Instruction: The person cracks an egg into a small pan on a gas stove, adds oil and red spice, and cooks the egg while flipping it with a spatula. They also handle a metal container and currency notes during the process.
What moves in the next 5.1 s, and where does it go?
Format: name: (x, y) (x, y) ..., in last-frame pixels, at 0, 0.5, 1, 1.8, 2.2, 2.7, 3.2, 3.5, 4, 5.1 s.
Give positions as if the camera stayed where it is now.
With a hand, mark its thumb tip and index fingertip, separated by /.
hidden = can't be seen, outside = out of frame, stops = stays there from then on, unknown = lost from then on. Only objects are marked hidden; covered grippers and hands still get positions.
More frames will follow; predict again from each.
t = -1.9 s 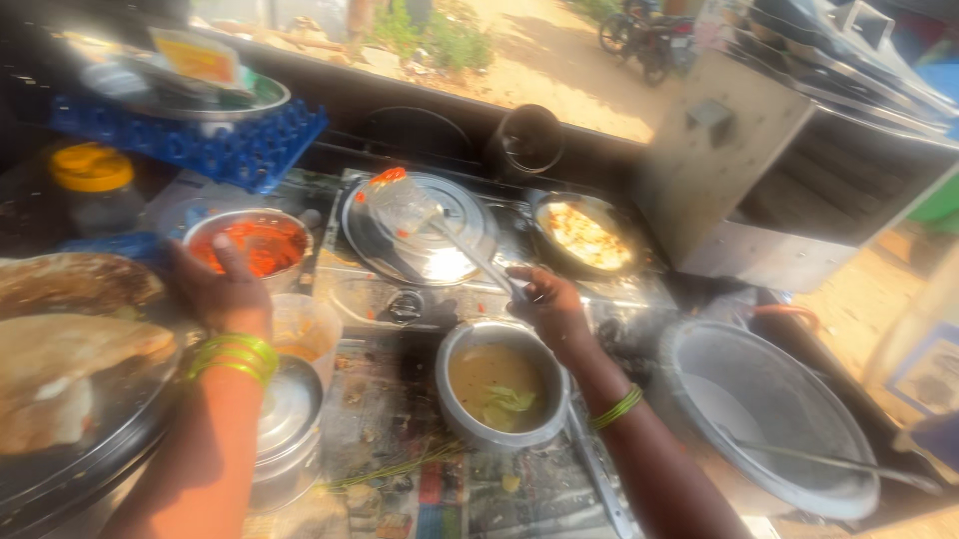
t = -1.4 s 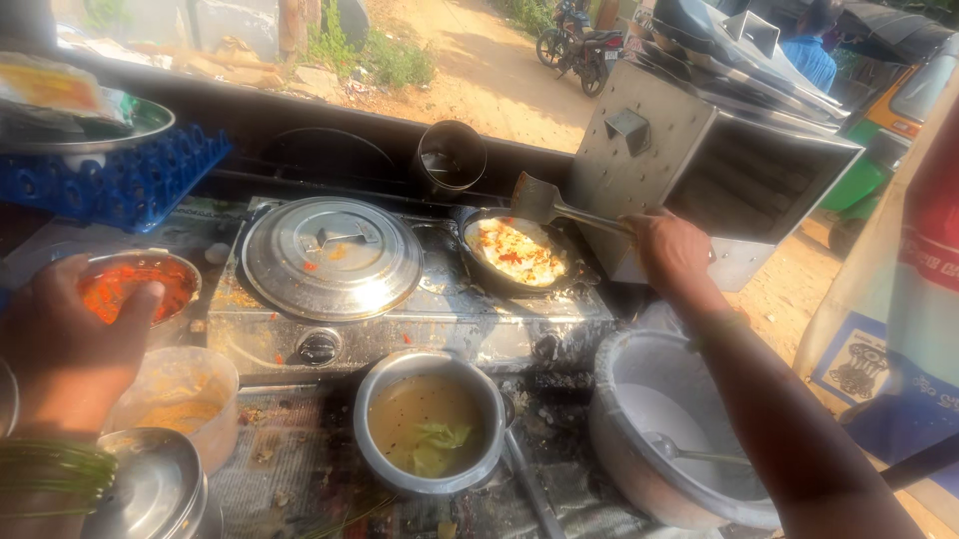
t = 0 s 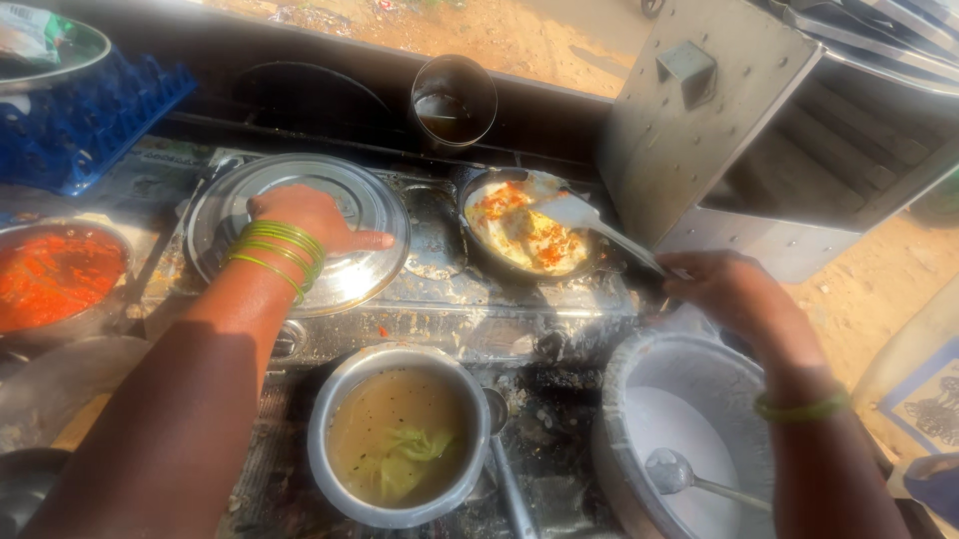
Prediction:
steel spatula: (607, 232) (586, 253) (30, 257) (101, 275) (177, 271) (522, 199) (599, 276) (564, 223) (590, 236) (615, 321)
left hand: (391, 247)/(324, 223) (67, 175)/(29, 154) outside outside outside outside (333, 379)/(302, 267) (388, 388)/(399, 317) (370, 407)/(388, 348) (194, 295)/(108, 223)
right hand: (665, 289)/(660, 263) (672, 341)/(668, 290) (212, 215)/(204, 210) (304, 269)/(281, 251) (336, 332)/(327, 298) (625, 294)/(621, 258) (687, 316)/(673, 288) (623, 271)/(618, 248) (625, 284)/(626, 259) (666, 381)/(650, 338)

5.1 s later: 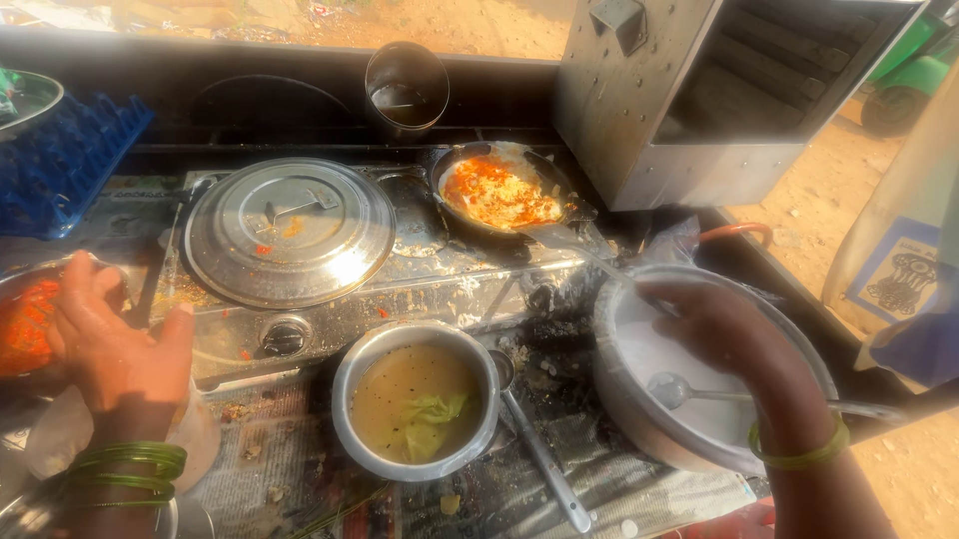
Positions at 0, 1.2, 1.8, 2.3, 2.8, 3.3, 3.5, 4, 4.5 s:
steel spatula: (592, 259) (402, 417) (402, 417) (402, 417) (402, 417) (402, 417) (402, 417) (402, 417) (450, 426)
left hand: (195, 313)/(99, 256) outside outside unknown
right hand: (651, 310)/(630, 275) (178, 311)/(162, 308) (182, 475)/(172, 467) (230, 287)/(216, 277) (487, 148)/(490, 141) (498, 132)/(488, 133) (506, 125)/(505, 123) (439, 343)/(418, 347) (436, 391)/(443, 397)

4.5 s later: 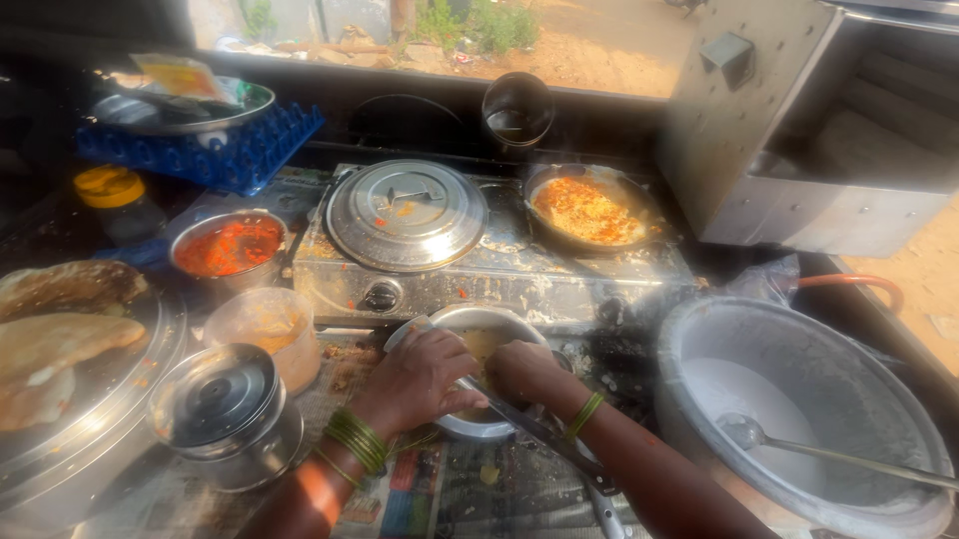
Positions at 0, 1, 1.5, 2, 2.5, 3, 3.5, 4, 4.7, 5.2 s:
steel spatula: (502, 406) (615, 325) (707, 214) (716, 243) (707, 245) (702, 241) (682, 233) (633, 263) (634, 219) (653, 257)
egg dosa with red spice: (589, 210) (589, 210) (589, 210) (589, 210) (592, 213) (590, 206) (596, 199) (603, 214) (608, 205) (600, 200)
left hand: (483, 405)/(469, 374) (549, 349)/(581, 312) (548, 279)/(562, 256) (537, 251)/(548, 224) (564, 243)/(565, 230) (566, 248)/(571, 226) (581, 237)/(583, 219) (627, 200)/(624, 193) (492, 258)/(487, 231) (402, 307)/(404, 283)
right hand: (499, 385)/(504, 392) (688, 371)/(659, 335) (762, 221)/(763, 228) (801, 258)/(772, 249) (786, 256)/(756, 246) (778, 247)/(757, 243) (771, 247)/(748, 242) (686, 290)/(662, 277) (671, 252)/(660, 233) (688, 325)/(686, 282)

